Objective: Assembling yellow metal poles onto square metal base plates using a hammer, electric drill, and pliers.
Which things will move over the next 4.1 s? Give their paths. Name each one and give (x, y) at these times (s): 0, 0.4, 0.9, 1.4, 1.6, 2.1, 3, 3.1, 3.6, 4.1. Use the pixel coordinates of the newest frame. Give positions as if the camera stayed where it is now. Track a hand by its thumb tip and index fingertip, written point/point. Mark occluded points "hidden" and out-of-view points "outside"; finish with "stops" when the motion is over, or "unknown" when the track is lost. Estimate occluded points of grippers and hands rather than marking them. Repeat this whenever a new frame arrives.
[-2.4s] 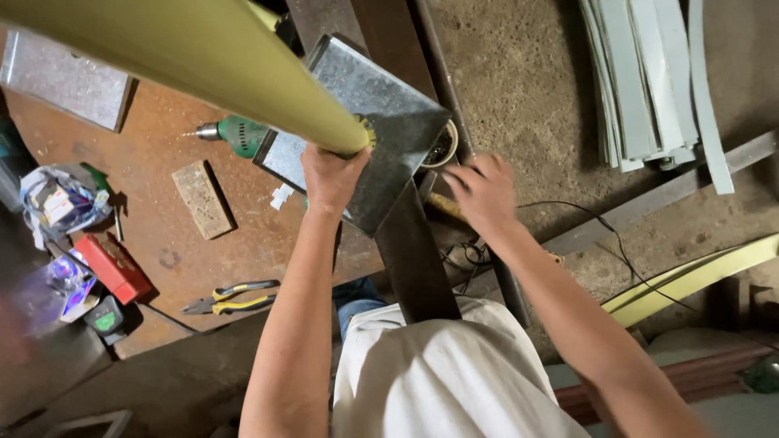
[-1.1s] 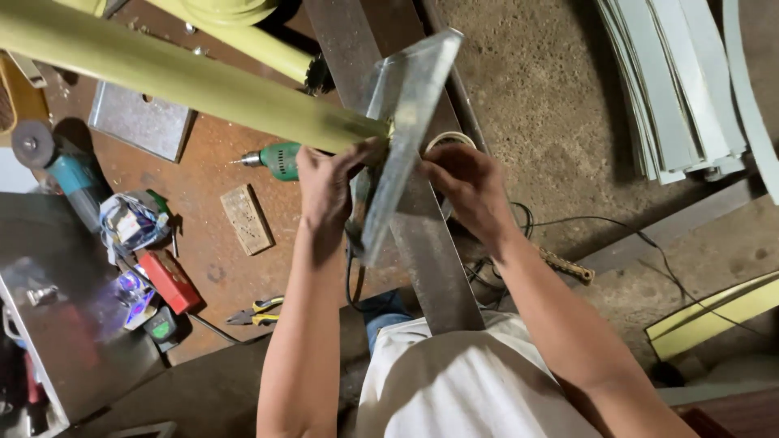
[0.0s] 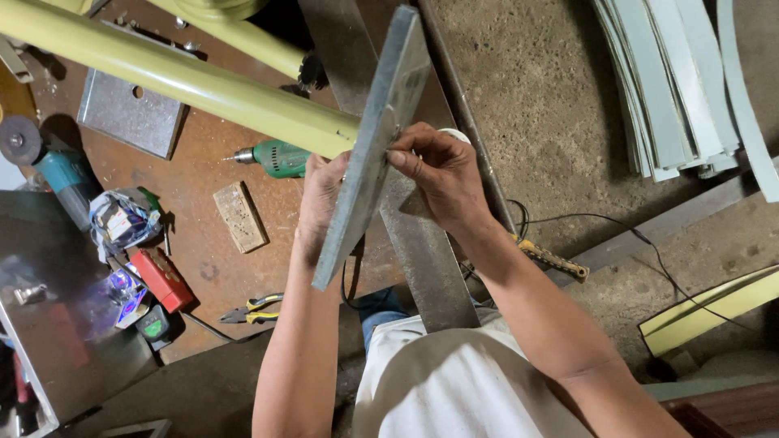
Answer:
yellow pole with square metal base plate: (243, 100) (243, 105) (241, 108) (255, 139) (254, 143) (256, 152) (273, 117) (279, 112) (280, 115) (186, 151)
left hand: (352, 155)/(360, 144) (353, 154)/(352, 139) (356, 155)/(366, 148) (388, 162)/(373, 142) (383, 166)/(370, 147) (390, 171)/(373, 152) (411, 168)/(395, 158) (415, 169)/(398, 160) (414, 172)/(397, 158) (332, 185)/(336, 176)
right hand: (396, 162)/(398, 152) (400, 158)/(398, 150) (396, 167)/(398, 160) (420, 158)/(411, 160) (430, 165)/(425, 157) (419, 162)/(419, 145) (471, 173)/(470, 159) (460, 173)/(457, 165) (446, 179)/(443, 158) (382, 181)/(381, 172)

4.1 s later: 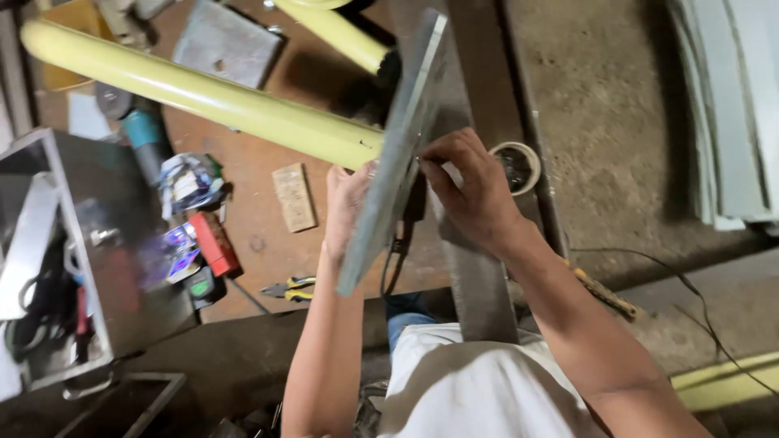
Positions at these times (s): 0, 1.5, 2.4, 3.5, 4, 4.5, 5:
yellow pole with square metal base plate: (256, 113) (128, 91) (163, 76) (132, 71) (113, 77) (128, 93) (185, 100)
green electric drill: hidden (332, 178) (217, 213) (185, 199) (186, 192) (294, 187) (294, 189)
left hand: (380, 165)/(385, 158) (215, 155)/(234, 156) (234, 141)/(253, 143) (226, 123)/(244, 124) (213, 125)/(219, 136) (208, 119)/(216, 115) (278, 140)/(263, 126)
right hand: (429, 168)/(429, 159) (373, 206)/(394, 190) (345, 243)/(359, 209) (349, 232)/(362, 205) (352, 214)/(352, 206) (381, 188)/(371, 187) (433, 202)/(428, 200)

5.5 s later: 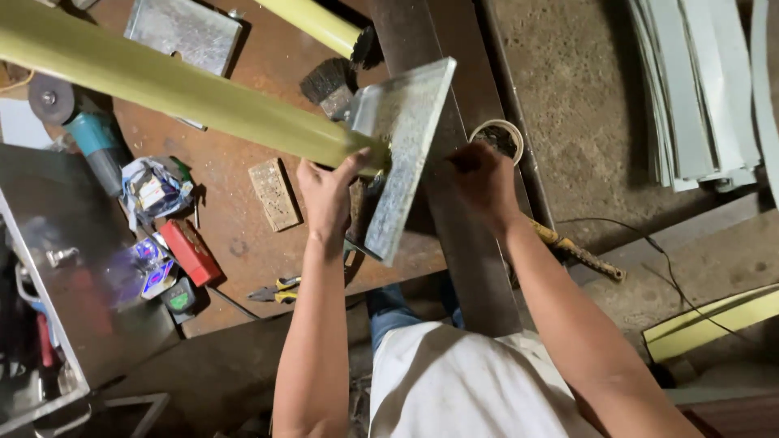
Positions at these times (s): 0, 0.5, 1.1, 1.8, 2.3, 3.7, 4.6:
yellow pole with square metal base plate: (250, 114) (263, 109) (275, 118) (261, 116) (271, 129) (313, 119) (316, 105)
left hand: (359, 151)/(344, 140) (353, 144)/(380, 147) (371, 152)/(390, 150) (364, 154)/(387, 154) (402, 164)/(389, 150) (440, 180)/(429, 169) (422, 165)/(396, 149)
right hand: (449, 166)/(452, 156) (439, 164)/(432, 152) (425, 167)/(418, 156) (427, 166)/(419, 156) (462, 184)/(447, 162) (478, 154)/(462, 152) (491, 166)/(485, 161)

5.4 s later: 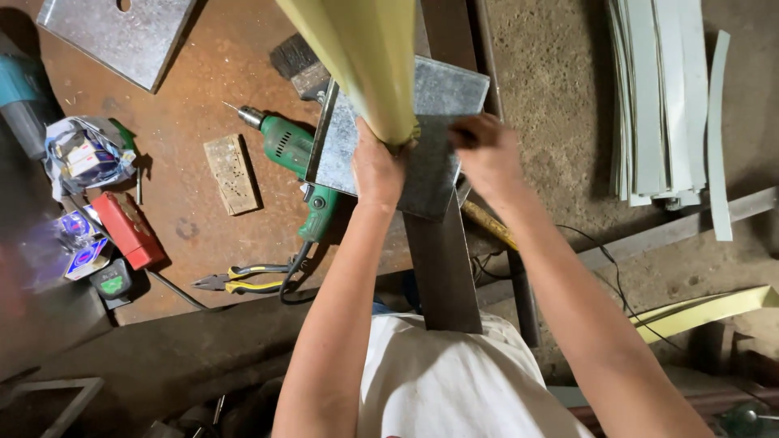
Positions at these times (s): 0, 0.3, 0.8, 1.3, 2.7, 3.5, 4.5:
yellow pole with square metal base plate: (371, 61) (386, 71) (386, 74) (359, 68) (386, 78) (386, 79) (393, 61)
yellow-handled hammer: (489, 223) (489, 223) (489, 223) (489, 223) (489, 223) (544, 237) (439, 124)
right hand: (453, 133)/(456, 125) (422, 137)/(421, 130) (488, 169)/(496, 166) (486, 166)/(484, 159) (435, 155)/(439, 134) (541, 275)/(537, 277) (433, 141)/(445, 119)

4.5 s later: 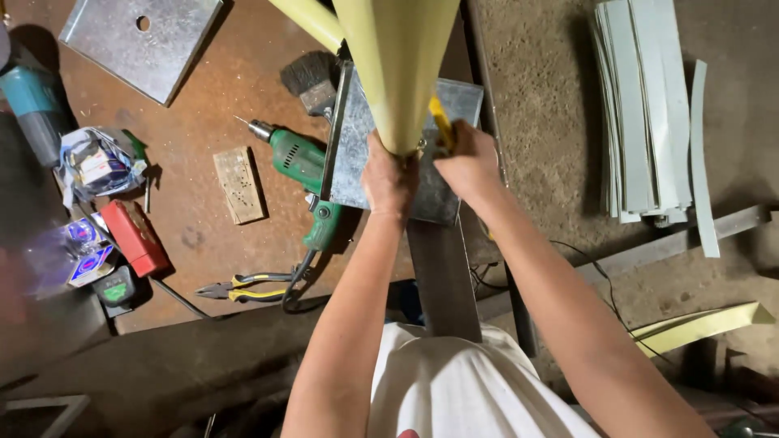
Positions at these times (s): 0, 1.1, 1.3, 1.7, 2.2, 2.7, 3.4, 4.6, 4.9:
yellow pole with square metal base plate: (399, 73) (409, 82) (404, 85) (391, 82) (406, 80) (408, 76) (407, 70) (380, 64) (373, 63)
yellow-handled hammer: (446, 131) (473, 132) (513, 127) (497, 178) (472, 193) (475, 195) (468, 191) (501, 239) (500, 246)
left hand: (417, 151)/(385, 129) (416, 156)/(381, 130) (419, 155)/(383, 130) (420, 152)/(386, 135) (423, 156)/(386, 133) (422, 155)/(384, 132) (423, 153)/(387, 129) (434, 144)/(425, 123) (442, 147)/(426, 132)
right hand: (435, 149)/(447, 129) (455, 159)/(470, 149) (483, 169)/(498, 164) (485, 209)/(491, 218) (473, 216)/(487, 224) (474, 218)/(491, 222) (476, 210)/(486, 218) (509, 246)/(521, 232) (496, 185)/(502, 177)

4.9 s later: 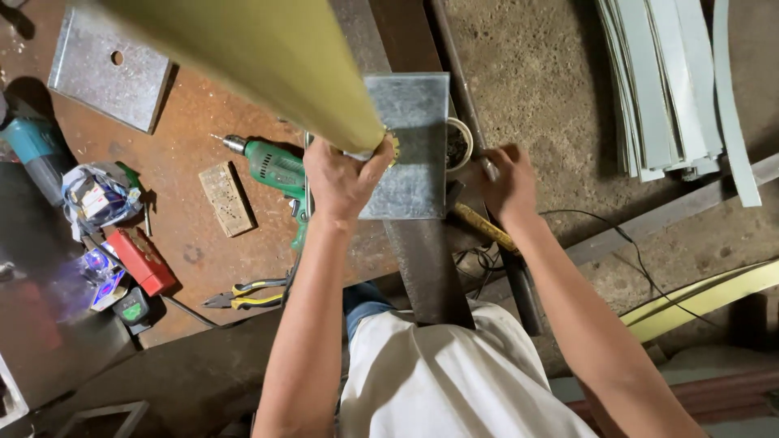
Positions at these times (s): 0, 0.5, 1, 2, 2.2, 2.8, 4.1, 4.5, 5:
yellow pole with square metal base plate: (298, 71) (261, 72) (242, 71) (188, 96) (171, 86) (180, 85) (292, 66) (337, 63) (316, 65)
left hand: (386, 142)/(369, 129) (388, 156)/(380, 144) (355, 144)/(351, 134) (316, 138)/(319, 117) (277, 138)/(303, 122) (284, 128)/(314, 125) (397, 158)/(391, 148) (409, 162)/(400, 150) (403, 161)/(393, 153)
right hand: (476, 167)/(482, 157) (462, 148)/(456, 145) (460, 157)/(449, 153) (398, 151)/(394, 144) (378, 146)/(375, 132) (372, 151)/(372, 140) (444, 139)/(426, 138) (451, 145)/(434, 143) (437, 144)/(425, 147)

